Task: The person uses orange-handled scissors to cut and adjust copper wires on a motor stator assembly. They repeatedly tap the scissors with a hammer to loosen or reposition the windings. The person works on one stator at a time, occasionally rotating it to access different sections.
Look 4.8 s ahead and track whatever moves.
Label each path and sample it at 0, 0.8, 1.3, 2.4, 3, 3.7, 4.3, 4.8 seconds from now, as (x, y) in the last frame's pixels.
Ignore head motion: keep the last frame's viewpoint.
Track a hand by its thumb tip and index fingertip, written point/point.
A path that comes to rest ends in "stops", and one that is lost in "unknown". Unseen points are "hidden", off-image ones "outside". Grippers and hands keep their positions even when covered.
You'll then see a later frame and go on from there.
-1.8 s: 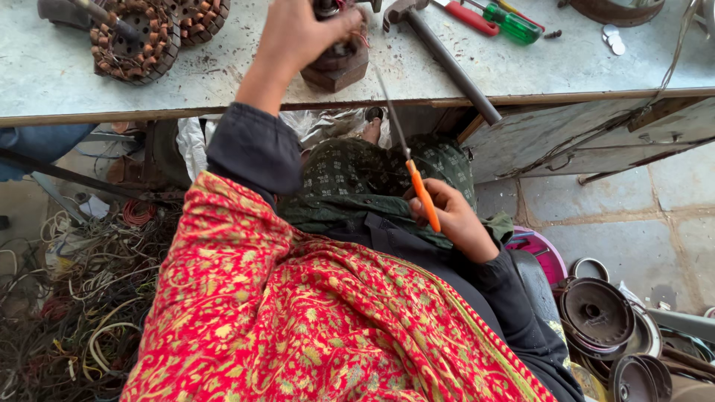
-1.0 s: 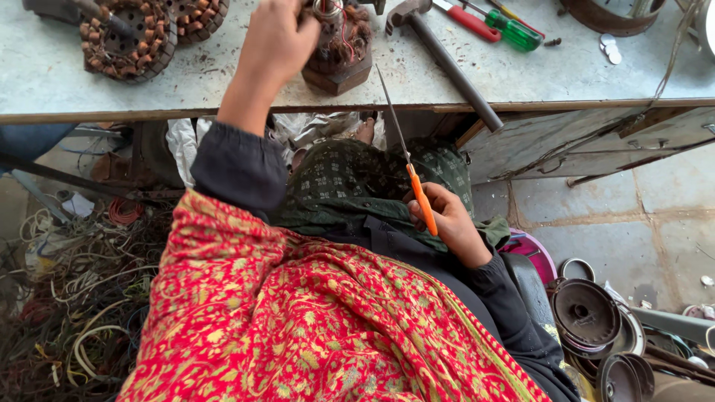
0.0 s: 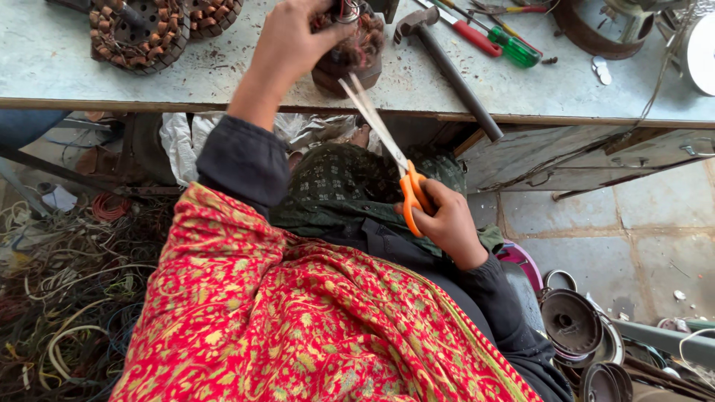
orange-handled scissors: (404, 165) (423, 163) (419, 161) (396, 145) (404, 138) (415, 135) (381, 149) (350, 153)
left hand: (353, 33)/(335, 2) (347, 28)/outside (354, 34)/outside (364, 20)/(363, 15) (359, 13)/(357, 5) (368, 16)/(365, 8) (358, 11)/(368, 13) (363, 239)/(350, 156)
right hand: (407, 204)/(422, 199) (417, 206)/(437, 199) (423, 204)/(437, 195) (401, 190)/(396, 181) (415, 183)/(412, 186) (441, 159)/(427, 183) (392, 187)/(376, 198) (342, 190)/(320, 188)

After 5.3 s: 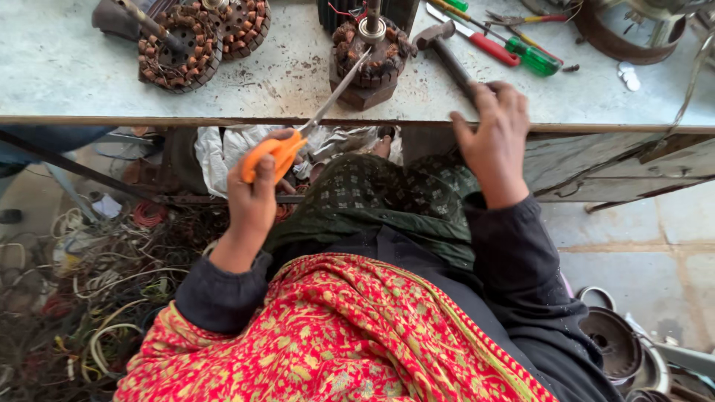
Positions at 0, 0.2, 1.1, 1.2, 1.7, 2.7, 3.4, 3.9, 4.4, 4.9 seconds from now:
orange-handled scissors: (305, 130) (294, 123) (293, 126) (301, 131) (307, 144) (298, 137) (302, 134) (276, 124) (261, 113) (279, 128)
claw hammer: (459, 76) (460, 81) (441, 57) (429, 57) (418, 92) (417, 80) (417, 89) (418, 90) (444, 48) (389, 38)
left hand: (269, 157)/(285, 135) (258, 141)/(275, 126) (279, 150)/(281, 130) (288, 162)/(285, 137) (294, 182)/(298, 162) (280, 169)/(278, 153) (301, 180)/(288, 144) (208, 141)/(249, 126) (220, 127)/(233, 113) (261, 157)/(263, 137)
right hand: (448, 117)/(469, 85) (460, 118)/(480, 90) (439, 105)/(449, 78) (431, 105)/(440, 77) (415, 140)/(428, 113) (421, 125)/(429, 99) (415, 137)/(430, 108) (415, 143)/(430, 111) (441, 115)/(453, 81) (383, 87)/(380, 17)

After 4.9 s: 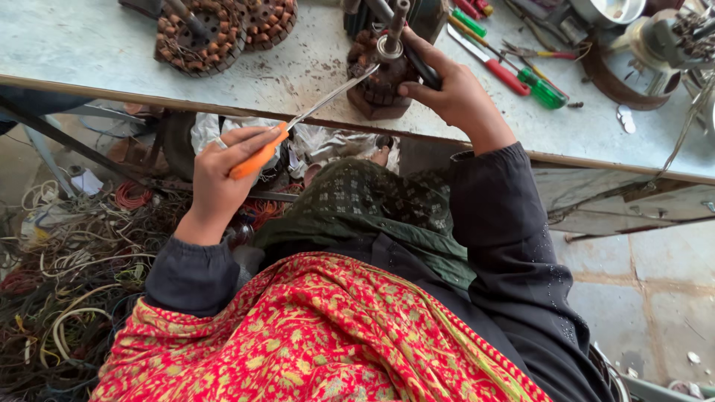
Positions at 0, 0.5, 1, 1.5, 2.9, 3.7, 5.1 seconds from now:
orange-handled scissors: (292, 123) (312, 142) (292, 117) (312, 119) (302, 114) (304, 115) (305, 123)
claw hammer: (404, 47) (412, 68) (420, 67) (435, 75) (434, 65) (483, 90) (428, 29)
copper-wound stator with shaft and bearing: (382, 65) (375, 62) (388, 66) (400, 66) (402, 68) (397, 63) (396, 67)
left hand: (269, 151)/(275, 131) (295, 177)/(298, 159) (274, 141)/(271, 121) (298, 149)/(299, 126) (279, 131)/(279, 109) (281, 132)/(274, 111) (290, 152)/(280, 131)
right hand: (399, 95)/(406, 26) (396, 91)/(401, 33) (414, 124)/(425, 72) (426, 122)/(445, 77) (424, 123)/(440, 68) (454, 159)/(486, 124) (411, 18)/(405, 18)

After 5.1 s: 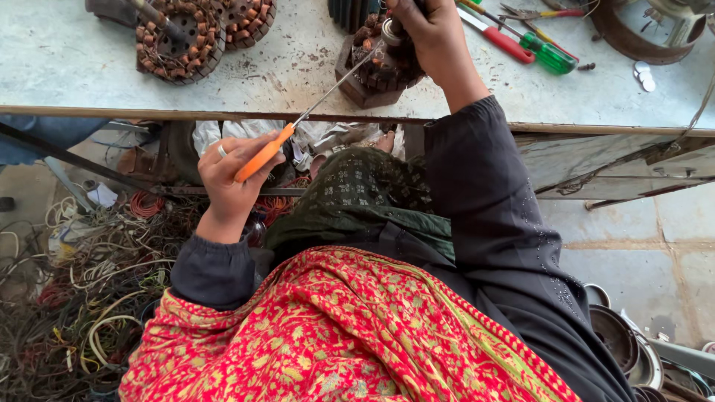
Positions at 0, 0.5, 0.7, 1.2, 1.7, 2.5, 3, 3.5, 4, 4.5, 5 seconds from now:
orange-handled scissors: (295, 124) (284, 100) (286, 89) (307, 113) (295, 105) (322, 118) (311, 115) (298, 106) (295, 114) stops
claw hammer: (416, 9) (416, 5) (419, 4) (420, 1) (425, 5) outside (426, 1) (424, 8) (415, 9) (427, 3) (483, 30)
copper-wound stator with shaft and bearing: (385, 54) (389, 53) (393, 55) (396, 52) (396, 53) (406, 49) (406, 52) (394, 56) (385, 59) (385, 60) (378, 54)
left hand: (283, 154)/(271, 134) (244, 120)/(248, 102) (248, 113)/(247, 92) (280, 149)/(276, 124) (269, 137)/(268, 119) (305, 157)/(301, 140) (292, 151)/(284, 125) (264, 125)/(266, 108) (277, 139)/(276, 116) (271, 120)/(269, 108) (272, 128)/(272, 113)
right hand: (396, 0)/(391, 0) outside/(393, 6) outside outside outside/(403, 12) outside outside outside/(401, 16) outside/(391, 7) outside (461, 75)/(500, 25)

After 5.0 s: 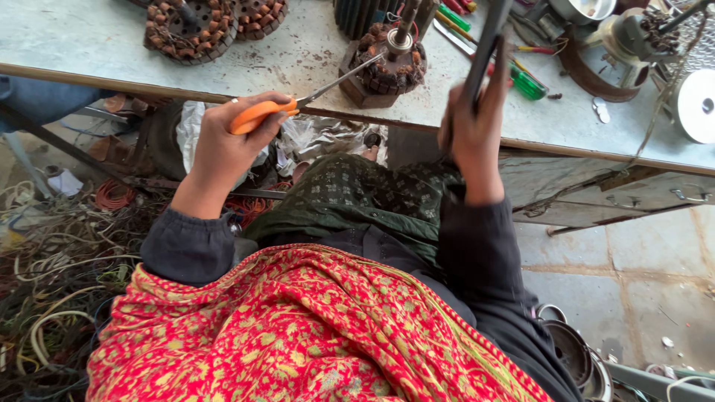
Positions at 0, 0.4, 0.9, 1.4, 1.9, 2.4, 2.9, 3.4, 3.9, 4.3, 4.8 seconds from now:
orange-handled scissors: (303, 102) (307, 103) (307, 102) (304, 103) (304, 107) (307, 113) (308, 113) (309, 116) (310, 119) (318, 120) (316, 117)
claw hammer: (485, 50) (455, 91) (439, 84) (409, 102) (416, 95) (430, 76) (456, 80) (405, 95) (487, 85) (451, 69) (445, 72)
left hand: (283, 116)/(285, 101) (286, 113)/(288, 99) (285, 113)/(287, 99) (281, 110)/(283, 101) (283, 112)/(283, 106) (281, 116)/(280, 110) (285, 122)/(282, 116) (266, 117)/(275, 113) (278, 126)/(282, 121) (292, 133)/(293, 123) (297, 132)/(295, 124)
right hand: (462, 88)/(500, 48) (445, 158)/(463, 118) (435, 147)/(452, 107) (429, 155)/(437, 112) (429, 151)/(435, 103) (447, 140)/(456, 94) (461, 138)/(476, 95) (416, 146)/(422, 104) (464, 150)/(495, 112) (463, 140)/(475, 98) (455, 133)/(471, 95)

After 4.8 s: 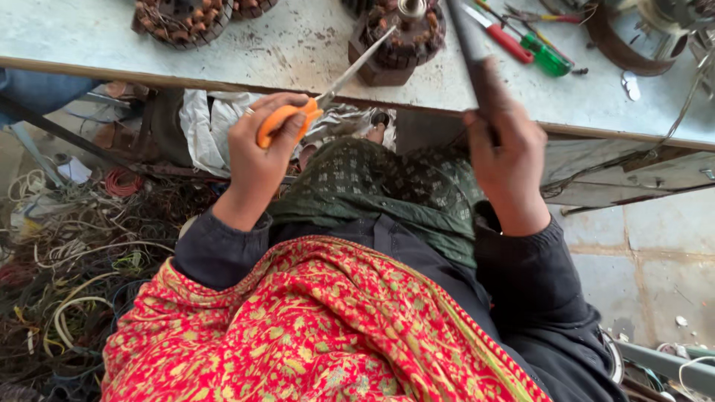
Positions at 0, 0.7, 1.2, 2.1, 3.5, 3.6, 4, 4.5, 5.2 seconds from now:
orange-handled scissors: (323, 99) (313, 111) (318, 107) (326, 106) (325, 106) (327, 110) (330, 121) (320, 108) (265, 108)
claw hammer: (466, 47) (473, 83) (498, 85) (449, 81) (488, 77) stops
copper-wound stator with shaft and bearing: (402, 30) (402, 30) (402, 30) (402, 30) (396, 8) (393, 8) (391, 8) (399, 8) (422, 9)
left hand: (302, 116)/(301, 107) (294, 131)/(289, 120) (296, 127)/(294, 116) (306, 125)/(304, 113) (269, 117)/(284, 112) (277, 121)/(295, 117) (293, 128)/(313, 130) (268, 117)/(280, 113) (242, 132)/(239, 115)
right hand: (474, 116)/(494, 73) (463, 146)/(488, 110) (469, 133)/(507, 88) (456, 127)/(476, 81) outside outside outside outside outside

